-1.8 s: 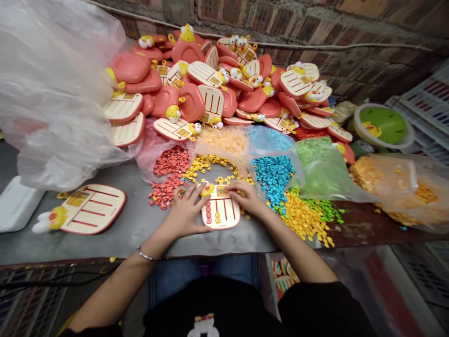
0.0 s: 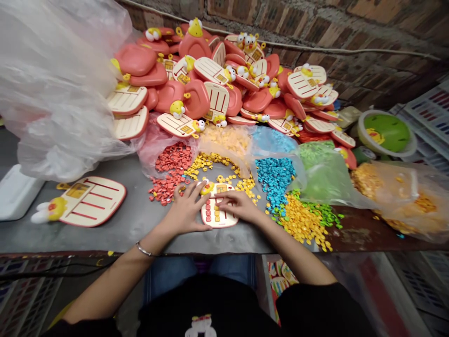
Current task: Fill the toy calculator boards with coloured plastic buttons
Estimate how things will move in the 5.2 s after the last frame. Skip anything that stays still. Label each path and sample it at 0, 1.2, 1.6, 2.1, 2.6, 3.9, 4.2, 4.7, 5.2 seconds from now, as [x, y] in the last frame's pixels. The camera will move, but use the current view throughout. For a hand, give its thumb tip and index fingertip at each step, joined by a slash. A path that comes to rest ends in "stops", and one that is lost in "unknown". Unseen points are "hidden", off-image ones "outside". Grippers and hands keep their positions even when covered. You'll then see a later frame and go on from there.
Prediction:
small blue plastic button: hidden hidden hidden [242, 182] [232, 195] [226, 218] stops
right hand: [220, 202]/[215, 193] [218, 199]/[217, 191] [260, 187]/[256, 186] [248, 186]/[242, 185] [231, 195]/[230, 199] [232, 194]/[233, 193] [224, 200]/[225, 199] [265, 191]/[261, 190] [232, 187]/[229, 188]

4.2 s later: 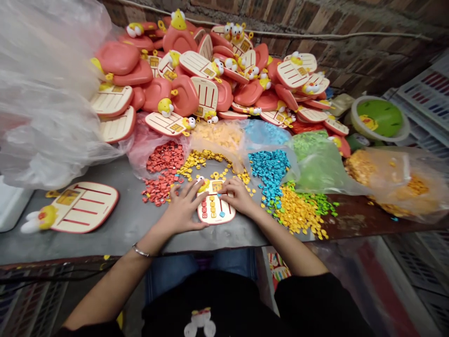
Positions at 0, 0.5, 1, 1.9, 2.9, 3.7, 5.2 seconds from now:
right hand: [219, 197]/[219, 196] [260, 184]/[256, 184] [226, 183]/[223, 185] [215, 224]/[216, 194] [261, 204]/[257, 199] [228, 184]/[225, 183] [224, 200]/[220, 196]

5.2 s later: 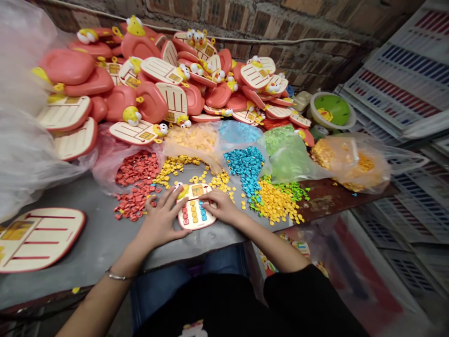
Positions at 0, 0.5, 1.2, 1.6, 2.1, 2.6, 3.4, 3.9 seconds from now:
small green plastic button: hidden hidden [207, 189] [213, 214] stops
right hand: [204, 203]/[199, 199] [250, 206]/[247, 206] [210, 192]/[205, 193] [205, 185]/[203, 189] [234, 197]/[232, 198] [252, 199]/[246, 199] [206, 192]/[205, 197] [246, 194]/[241, 191]

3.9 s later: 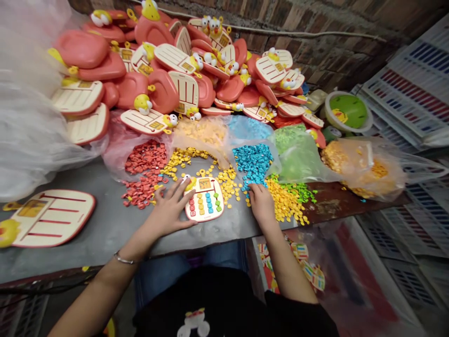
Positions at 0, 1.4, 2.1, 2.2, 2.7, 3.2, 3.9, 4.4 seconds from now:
right hand: [252, 191]/[247, 188] [235, 193]/[234, 196] [240, 213]/[236, 215] [239, 214]/[235, 217] [217, 183]/[215, 186] [212, 180]/[213, 182] [211, 181]/[215, 179] [207, 177]/[210, 183]

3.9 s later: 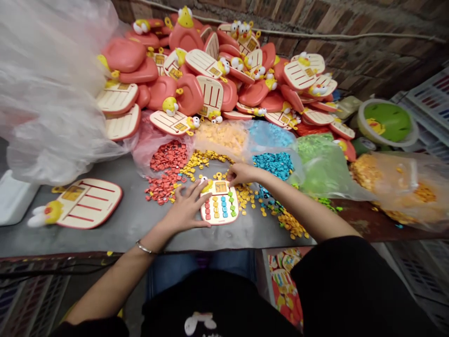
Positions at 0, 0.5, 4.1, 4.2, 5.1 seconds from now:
cream and red toy calculator board: [237, 115] [237, 115] [237, 115] [233, 113] [216, 206]
left hand: [211, 224]/[212, 194] [209, 221]/[210, 188] [200, 201]/[202, 197] [198, 199]/[200, 196] [178, 187]/[181, 183]
right hand: [227, 185]/[231, 183] [225, 181]/[227, 187] [246, 112]/[245, 112] [228, 111]/[233, 110] [234, 222]/[226, 227]

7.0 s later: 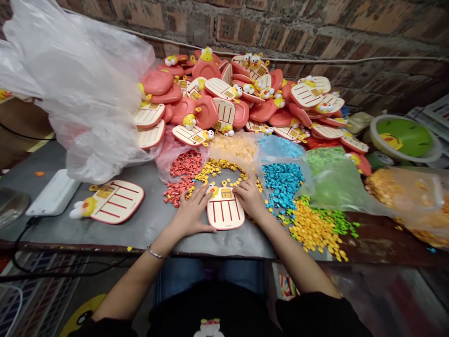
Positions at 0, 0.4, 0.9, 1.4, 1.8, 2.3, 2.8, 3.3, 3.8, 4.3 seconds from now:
small red plastic button: [234, 190] [233, 197] [216, 223] stops
left hand: [217, 229]/[215, 192] [216, 229]/[215, 193] [218, 230]/[216, 193] [219, 227]/[215, 213] [219, 223]/[213, 196] [220, 228]/[215, 196] [219, 229]/[215, 197] [220, 228]/[215, 197] [221, 228]/[215, 198] [221, 229]/[216, 214]
right hand: [234, 191]/[232, 195] [234, 199]/[232, 201] [215, 215]/[212, 206] [190, 181]/[187, 182] [237, 187]/[237, 188] [238, 198]/[236, 201] [236, 201]/[233, 191] [214, 203]/[211, 202] [215, 216]/[218, 215] [190, 196]/[191, 196]

